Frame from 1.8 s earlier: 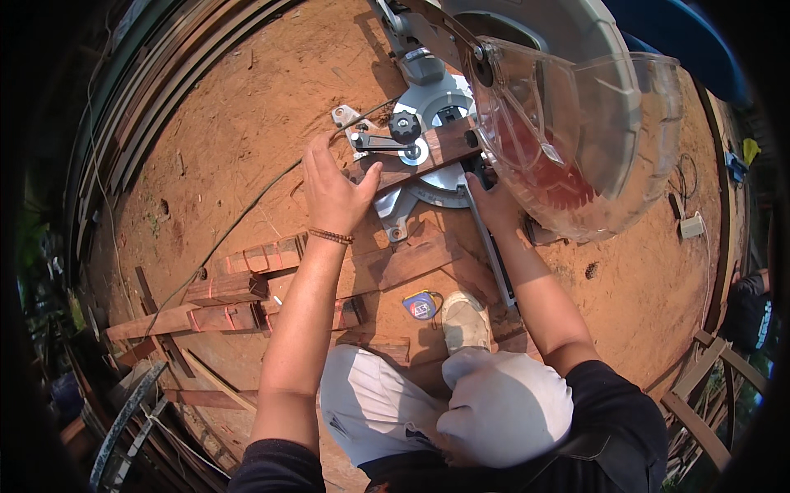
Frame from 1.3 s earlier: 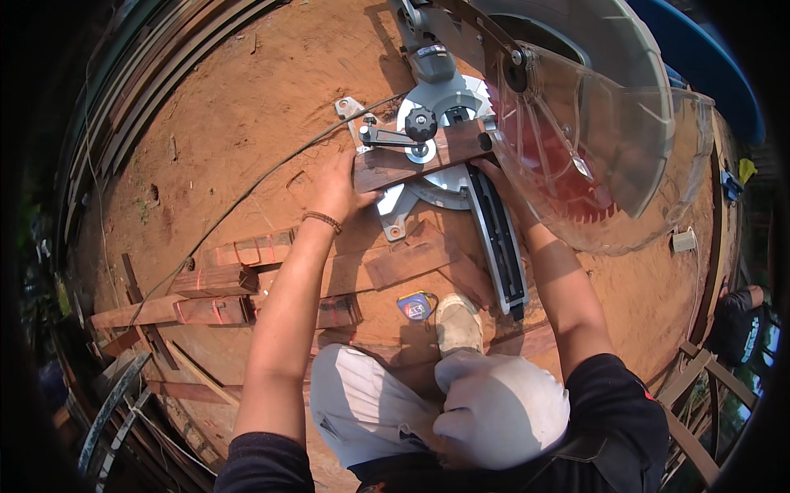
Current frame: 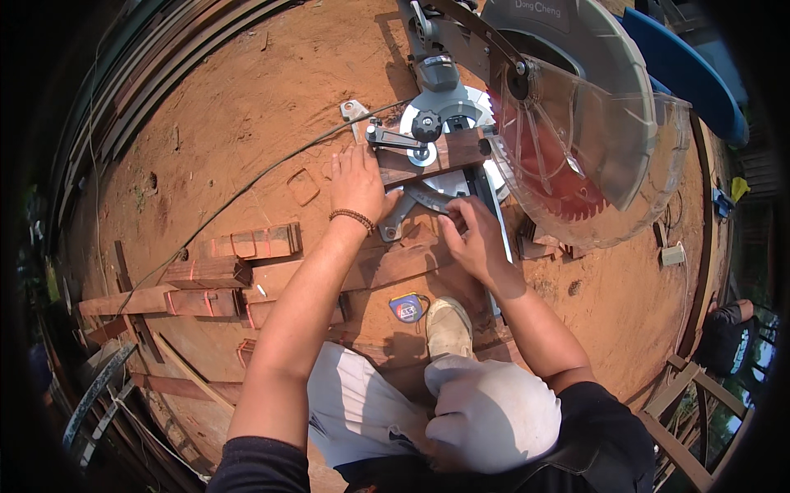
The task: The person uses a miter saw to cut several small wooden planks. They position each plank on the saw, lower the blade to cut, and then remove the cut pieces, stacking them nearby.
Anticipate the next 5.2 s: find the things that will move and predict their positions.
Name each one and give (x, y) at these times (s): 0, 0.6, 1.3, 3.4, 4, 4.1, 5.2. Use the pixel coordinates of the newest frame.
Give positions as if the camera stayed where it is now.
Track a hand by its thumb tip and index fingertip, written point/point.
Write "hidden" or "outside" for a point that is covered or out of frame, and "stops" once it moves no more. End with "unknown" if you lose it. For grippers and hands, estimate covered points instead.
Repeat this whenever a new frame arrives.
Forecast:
long dark wooden plank: (427, 158) (417, 160) (423, 161) (433, 157) (433, 159) (434, 158) (405, 168)
miter saw head with blue handle: (574, 117) (574, 117) (574, 117) (580, 104) (588, 100) stops
left hand: (391, 188)/(367, 147) (388, 184)/(372, 155) (386, 183)/(375, 160) (384, 186)/(372, 157) (384, 184)/(372, 161) (384, 184)/(372, 162) (379, 184)/(366, 155)
right hand: (443, 216)/(446, 191) (408, 123)/(440, 116) (413, 132)/(430, 112) unknown

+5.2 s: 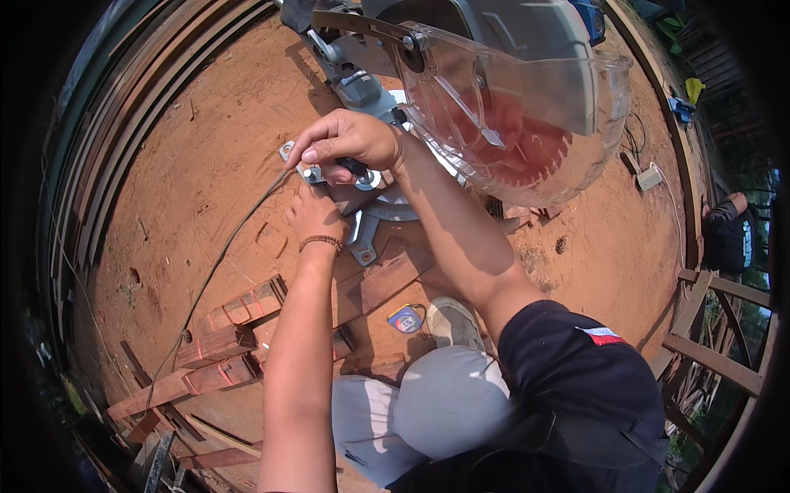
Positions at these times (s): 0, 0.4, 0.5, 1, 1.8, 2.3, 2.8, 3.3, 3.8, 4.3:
long dark wooden plank: (358, 191) (347, 197) (344, 196) (362, 182) (393, 159) (380, 166) (382, 162) (380, 160) (382, 161) (376, 167)
miter saw head with blue handle: (500, 86) (500, 86) (500, 86) (500, 86) (500, 86) (479, 44) (485, 67) (502, 95) (516, 111) (508, 146)
hold-down clamp with black knob: (346, 166) (329, 174) (340, 176) (338, 170) (333, 156) (342, 170) stops
left hand: (339, 214)/(318, 192) (337, 216)/(312, 193) (333, 213)/(311, 190) (340, 214)/(310, 187) (334, 199)/(319, 187) (351, 211)/(321, 189) (344, 200)/(316, 177) (337, 195)/(321, 178) (335, 194)/(319, 173) (347, 210)/(313, 176)
right hand: (307, 155)/(295, 167) (300, 151)/(293, 149) (298, 165)/(288, 169) (299, 147)/(297, 144) (324, 143)/(336, 122) unknown

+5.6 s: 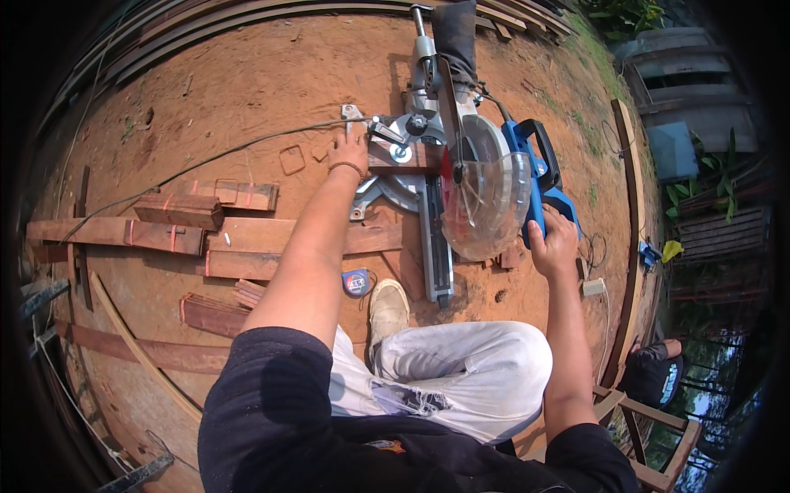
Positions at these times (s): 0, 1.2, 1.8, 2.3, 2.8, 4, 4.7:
miter saw head with blue handle: (488, 182) (484, 177) (483, 176) (480, 175) (477, 174) (475, 152) (523, 95)
left hand: (366, 174)/(359, 136) (363, 155)/(363, 141) (364, 162)/(362, 142) (363, 163)/(361, 143) (365, 161)/(362, 142) (364, 164)/(361, 146) (356, 175)/(355, 140)
right hand: (530, 222)/(536, 217) (523, 217)/(532, 219) (521, 215)/(528, 214) (517, 220)/(525, 203) (513, 218)/(522, 199) (514, 190)/(521, 185) (664, 141)/(656, 129)

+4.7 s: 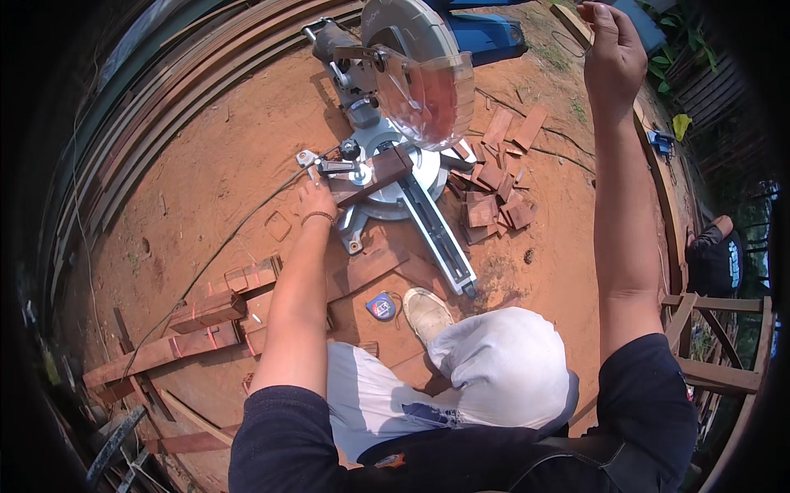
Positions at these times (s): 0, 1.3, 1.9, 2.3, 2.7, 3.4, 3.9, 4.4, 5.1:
long dark wooden plank: (370, 176) (356, 185) (353, 188) (348, 193) (349, 194) (348, 194) (348, 195) (356, 190) (339, 264)
hold-down clamp with black knob: (342, 161) (342, 161) (342, 161) (339, 163) (340, 163) (338, 167) (345, 162) (329, 198) (329, 198)
left hand: (338, 211)/(321, 181) (325, 219)/(303, 190) (304, 202)/(312, 206) (318, 199)/(321, 202) (320, 201)/(324, 204) (317, 200)/(323, 203) (316, 202)/(323, 202) (314, 206)/(320, 207) (291, 284)/(299, 278)
right hand: (593, 22)/(579, 14) (396, 156)/(398, 167) (359, 211)/(365, 192) (328, 137)/(339, 147) (331, 136)/(341, 142) (326, 148)/(330, 152) (345, 141)/(349, 127) (397, 173)/(403, 171) (387, 227)/(391, 228)

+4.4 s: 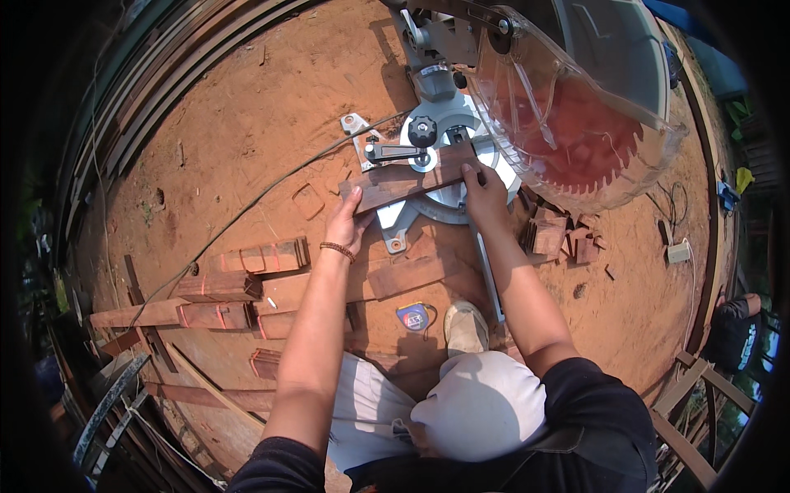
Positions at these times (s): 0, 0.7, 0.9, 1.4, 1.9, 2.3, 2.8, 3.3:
long dark wooden plank: (410, 177) (376, 269) (370, 295) (383, 311) (429, 288) (451, 270) (437, 220) (437, 179)
hold-down clamp with black knob: (405, 145) (405, 145) (405, 145) (405, 145) (405, 145) (332, 165) (345, 133) (345, 133)
left hand: (356, 189)/(363, 186) (315, 282)/(325, 272) (309, 307)/(318, 294) (330, 310)/(333, 298) (383, 214)/(364, 198) (361, 168)/(355, 156) (346, 200)/(345, 199) (364, 202)/(384, 207)
right hand: (465, 168)/(472, 164) (442, 238)/(445, 237) (399, 217)/(399, 192) (392, 292)/(379, 256) (437, 295)/(433, 271) (461, 270)/(455, 252) (456, 215)/(448, 211) (458, 174)/(453, 173)

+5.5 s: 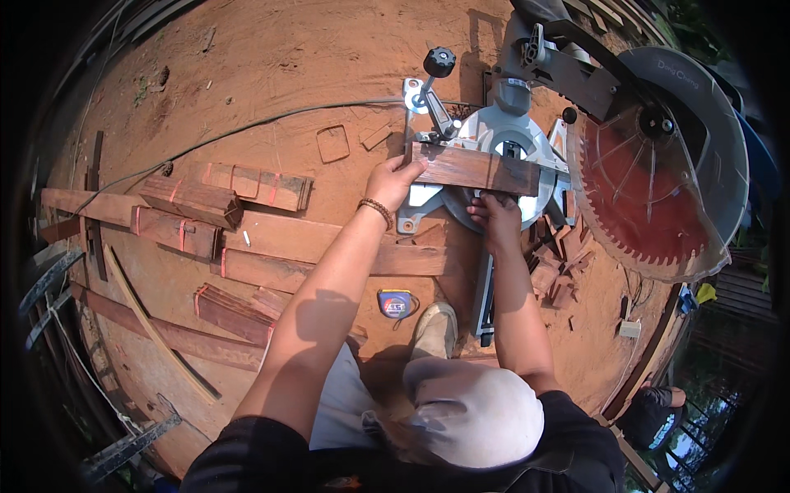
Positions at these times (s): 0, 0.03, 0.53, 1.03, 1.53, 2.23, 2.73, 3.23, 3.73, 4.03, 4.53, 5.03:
short reddish wooden plank: (412, 260) (412, 260) (412, 260) (412, 260) (412, 260) (401, 258) (409, 264) (404, 260) (400, 257) (448, 210) (451, 161) (452, 160)
left hand: (425, 164)/(418, 160) (426, 165)/(414, 157) (427, 190)/(405, 142) (421, 182)/(417, 134) (420, 187)/(406, 134) (386, 235)/(381, 219) (424, 196)/(408, 161) (427, 200)/(411, 161) (293, 227)/(293, 210) (348, 212)/(351, 197) (407, 164)/(408, 151) (411, 166)/(410, 149)
right hand: (484, 193)/(484, 193) (484, 193)/(484, 193) (489, 190)/(488, 189) (489, 189)/(484, 191) (492, 191)/(487, 192) (436, 271)/(432, 237) (437, 271)/(434, 235) (426, 259)/(437, 217) (431, 274)/(428, 237) (476, 236)/(482, 192) (490, 186)/(486, 143) (490, 184)/(484, 142)

